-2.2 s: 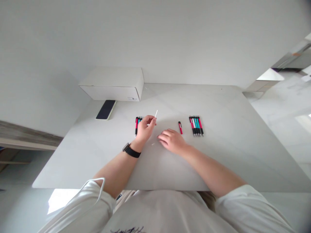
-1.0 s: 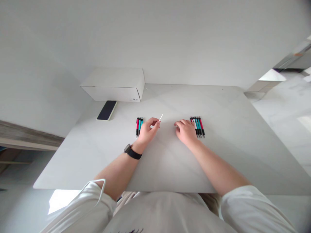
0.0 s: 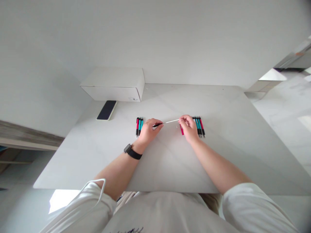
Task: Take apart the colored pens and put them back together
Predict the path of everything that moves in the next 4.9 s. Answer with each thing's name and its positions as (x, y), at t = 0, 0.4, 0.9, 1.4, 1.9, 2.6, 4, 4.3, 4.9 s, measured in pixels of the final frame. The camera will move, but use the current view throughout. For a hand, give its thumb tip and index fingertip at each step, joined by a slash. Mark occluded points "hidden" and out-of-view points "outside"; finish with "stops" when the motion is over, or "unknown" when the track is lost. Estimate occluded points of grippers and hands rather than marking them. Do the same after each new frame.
white ink refill: (172, 121) (175, 119) (173, 129) stops
black pen grip section: (157, 125) (156, 124) (155, 125) (156, 125) (155, 125) (154, 124) (163, 121) stops
silver pen tip: (153, 127) (152, 127) (151, 127) (152, 127) hidden hidden (158, 121) stops
small metal spring: hidden (162, 122) (161, 122) (162, 123) (162, 122) (167, 128) stops
right hand: (181, 119)/(180, 120) (186, 116)/(185, 117) (173, 118)/(175, 123) (172, 118)/(174, 121) (165, 124)/(164, 123) (168, 126)/(167, 127) (167, 119)/(168, 123) (166, 121)/(167, 121) (166, 120)/(166, 121)

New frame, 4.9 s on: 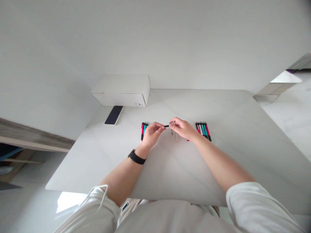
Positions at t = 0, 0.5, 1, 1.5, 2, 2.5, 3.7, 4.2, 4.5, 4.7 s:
black pen grip section: (167, 126) (168, 127) (169, 125) (171, 123) (169, 130) (166, 134) stops
left hand: (164, 128)/(163, 127) (165, 128)/(164, 127) (165, 129)/(164, 128) (160, 132)/(162, 132) (157, 134)/(162, 126) (156, 132)/(161, 122) (174, 152)/(175, 154) (174, 152)/(172, 153) (166, 134)/(167, 130) (161, 131)/(161, 126)
right hand: (171, 126)/(171, 126) (171, 125)/(172, 130) (171, 127)/(170, 126) (174, 123)/(171, 122) (171, 128)/(170, 128) (166, 130)/(165, 130) (182, 149)/(180, 149) (180, 150)/(180, 152) (180, 151)/(180, 152) (179, 148)/(179, 148)

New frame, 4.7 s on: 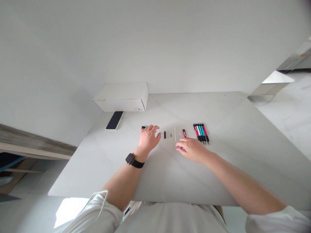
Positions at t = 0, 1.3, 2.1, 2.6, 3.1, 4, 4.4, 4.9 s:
black pen grip section: (165, 135) (171, 131) (171, 133) (170, 133) (171, 133) (170, 132) (171, 132) (165, 129)
left hand: (160, 133)/(160, 129) (163, 132)/(164, 131) (166, 134)/(166, 133) (167, 134)/(166, 133) (166, 134)/(166, 133) (167, 134)/(166, 133) (166, 134)/(166, 133) (164, 132)/(166, 131)
right hand: (178, 149)/(178, 150) (175, 133)/(173, 131) stops

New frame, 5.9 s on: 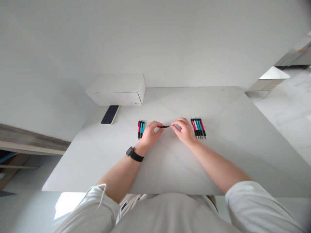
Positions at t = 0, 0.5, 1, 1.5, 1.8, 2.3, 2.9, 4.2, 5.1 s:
pink pen barrel: hidden hidden hidden (182, 130) (182, 130) (182, 130) (182, 130) (182, 126) (170, 129)
white ink refill: (173, 133) (173, 133) (172, 130) (170, 138) (172, 140) (176, 122) (175, 120) (173, 138) (173, 138)
black pen grip section: (165, 127) (165, 128) (163, 125) (163, 125) (163, 125) (163, 125) (163, 125) (168, 137) (168, 138)
silver pen tip: (159, 127) (160, 128) (158, 126) (158, 126) (158, 126) (159, 127) (159, 127) (163, 137) hidden
left hand: (163, 129)/(164, 127) (164, 130)/(165, 128) (162, 127)/(163, 126) (161, 127)/(163, 126) (161, 127)/(163, 126) (161, 127)/(163, 126) (162, 127)/(163, 126) (167, 138)/(168, 135) (167, 135)/(169, 130)
right hand: (173, 126)/(172, 126) (171, 128)/(168, 126) (173, 129)/(173, 129) (175, 139)/(171, 137) (178, 143)/(172, 140) (178, 123)/(176, 123) (178, 120)/(177, 120) (184, 128)/(182, 124) (173, 129)/(169, 127)

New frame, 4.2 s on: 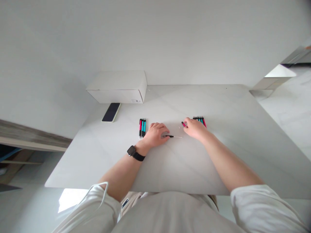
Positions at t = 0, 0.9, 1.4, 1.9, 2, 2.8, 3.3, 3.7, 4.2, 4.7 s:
pink pen barrel: (185, 124) (173, 128) (174, 127) (174, 125) (174, 125) (165, 120) (169, 124) (171, 125) (172, 126) (180, 119)
small white click piece: (179, 127) hidden hidden hidden hidden hidden (177, 119) (178, 121) hidden hidden
left hand: (168, 137)/(170, 133) (168, 133)/(171, 128) (168, 134)/(172, 127) (168, 133)/(170, 128) (168, 134)/(170, 128) (164, 125)/(164, 124) (166, 128)/(167, 127) (167, 129)/(167, 128) (168, 131)/(168, 128) (170, 139)/(171, 136)
right hand: (186, 127)/(184, 123) (175, 127)/(171, 126) (174, 127)/(171, 125) (175, 124)/(175, 120) (175, 124)/(175, 120) (181, 128)/(178, 126) (179, 121)/(178, 117) (179, 121)/(178, 118) (174, 125)/(173, 122) (180, 119)/(179, 118)

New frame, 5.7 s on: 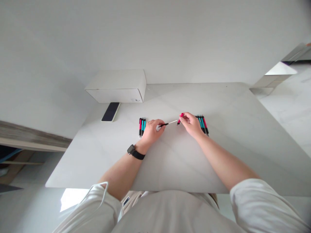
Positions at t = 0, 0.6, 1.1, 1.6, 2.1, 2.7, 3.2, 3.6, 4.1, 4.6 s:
pink pen barrel: (180, 118) (181, 120) (179, 122) (176, 126) stops
right hand: (180, 118)/(180, 117) (179, 121)/(177, 119) (178, 123)/(175, 121) (175, 126)/(174, 125) stops

